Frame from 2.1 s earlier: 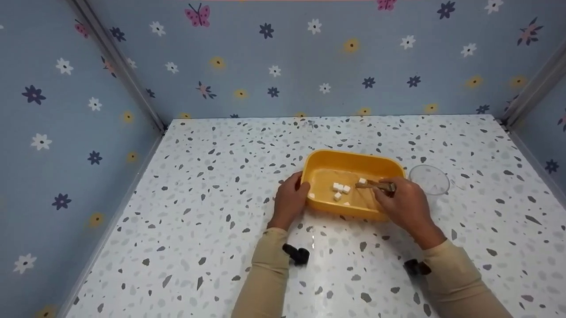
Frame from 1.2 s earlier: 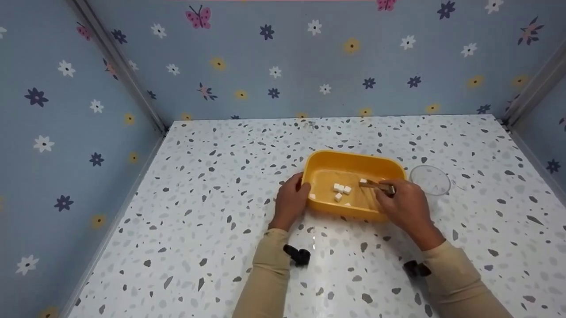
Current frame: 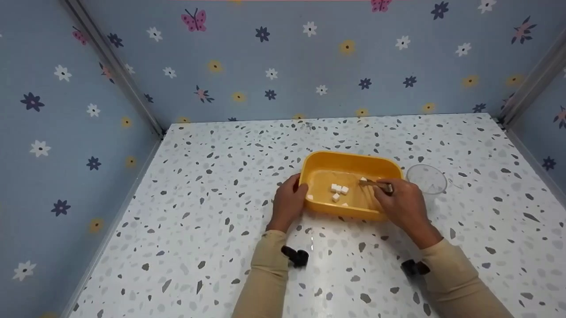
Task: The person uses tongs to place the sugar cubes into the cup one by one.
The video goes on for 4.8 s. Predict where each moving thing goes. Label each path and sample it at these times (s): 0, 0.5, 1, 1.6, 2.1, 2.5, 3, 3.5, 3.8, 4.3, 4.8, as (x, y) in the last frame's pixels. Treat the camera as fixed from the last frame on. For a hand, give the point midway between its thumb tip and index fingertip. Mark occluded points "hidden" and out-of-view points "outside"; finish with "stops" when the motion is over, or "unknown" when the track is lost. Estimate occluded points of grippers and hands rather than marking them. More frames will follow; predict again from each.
metal tongs: (376, 184) (376, 184) (378, 183) (380, 182) (386, 180) (392, 177) (394, 177) (396, 176) (400, 175) (407, 174) (416, 173)
white sugar cube: (363, 179) (364, 179) (364, 179) (365, 179) (371, 176) (376, 175) (378, 175) (380, 174) (383, 173) (391, 172) (399, 173)
right hand: (370, 182) (369, 182) (372, 182) (374, 180) (378, 178) (385, 174) (386, 174) (389, 174) (392, 172) (399, 169) (407, 169)

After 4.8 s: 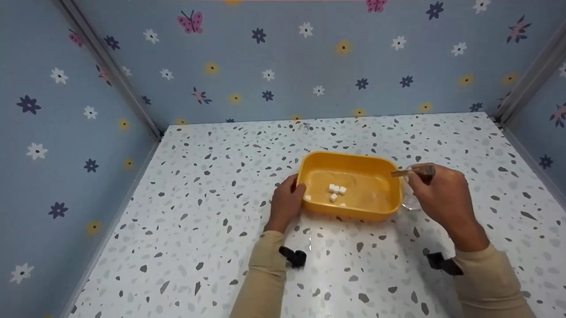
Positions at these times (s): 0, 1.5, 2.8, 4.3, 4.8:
metal tongs: (413, 172) (431, 168) (426, 176) (435, 168) (424, 161)
white sugar cube: (395, 172) (412, 170) (414, 185) hidden hidden
right hand: (403, 168) (423, 166) (416, 177) (431, 165) (423, 154)

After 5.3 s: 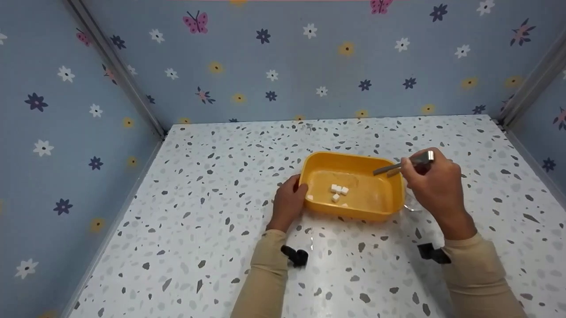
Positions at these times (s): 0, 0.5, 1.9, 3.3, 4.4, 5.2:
metal tongs: (402, 165) (385, 174) (374, 177) (361, 187) (360, 187) (365, 185)
right hand: (402, 157) (383, 167) (373, 172) (355, 182) (353, 184) (360, 180)

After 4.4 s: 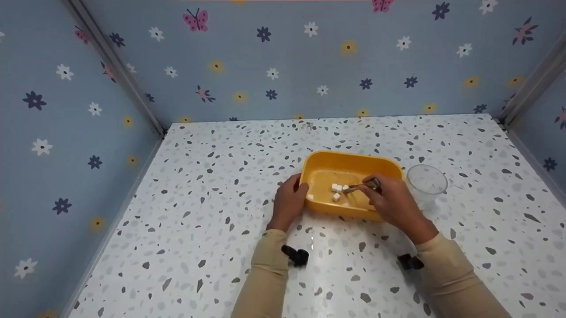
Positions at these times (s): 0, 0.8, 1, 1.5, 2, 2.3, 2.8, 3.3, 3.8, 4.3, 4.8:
metal tongs: (361, 186) (366, 185) (365, 185) (373, 183) (381, 180) (384, 179) (388, 178) (394, 176) (400, 176) (405, 178) (412, 178)
white sugar cube: (346, 187) (350, 186) (349, 187) (354, 186) (361, 184) (363, 183) (366, 182) (370, 181) (375, 181) (379, 182) (386, 180)
right hand: (354, 183) (361, 180) (362, 179) (371, 177) (379, 173) (382, 171) (387, 169) (395, 167) (400, 167) (404, 169) (410, 168)

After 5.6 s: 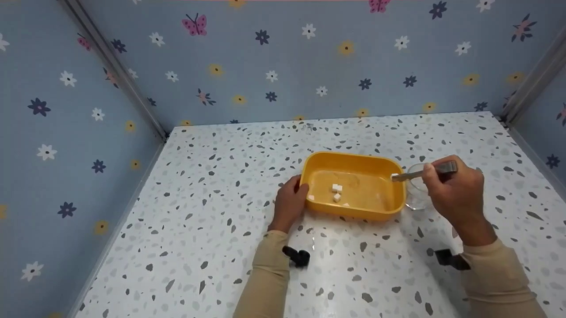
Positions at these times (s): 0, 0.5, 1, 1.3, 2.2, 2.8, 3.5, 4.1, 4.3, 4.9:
metal tongs: (423, 173) (438, 168) (450, 165) (451, 164) (443, 170) (438, 173) (439, 172) (441, 167) (433, 168) (414, 171)
white sugar cube: (394, 176) (408, 171) (418, 166) (420, 166) (419, 176) (416, 180) hidden hidden hidden hidden
right hand: (422, 163) (440, 159) (454, 156) (456, 156) (445, 160) (439, 163) (442, 163) (446, 158) (439, 159) (416, 163)

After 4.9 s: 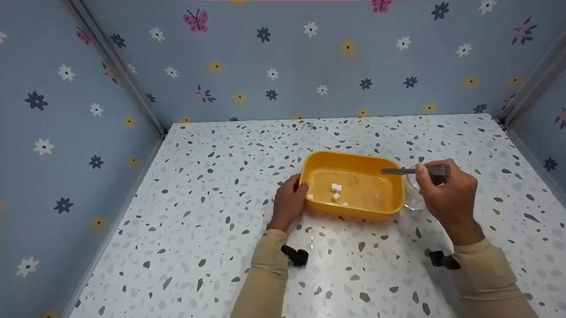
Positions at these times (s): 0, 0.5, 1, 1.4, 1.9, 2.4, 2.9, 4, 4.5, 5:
metal tongs: (414, 171) (396, 178) (376, 186) (367, 190) (360, 195) (357, 198) (357, 199) (358, 197) (362, 195) (369, 190)
white sugar cube: (336, 196) (336, 196) (336, 196) (336, 196) (336, 196) (336, 196) (336, 196) (336, 193) (339, 190) (347, 186)
right hand: (416, 164) (395, 171) (373, 181) (364, 186) (355, 193) (351, 197) (350, 199) (353, 195) (357, 192) (366, 186)

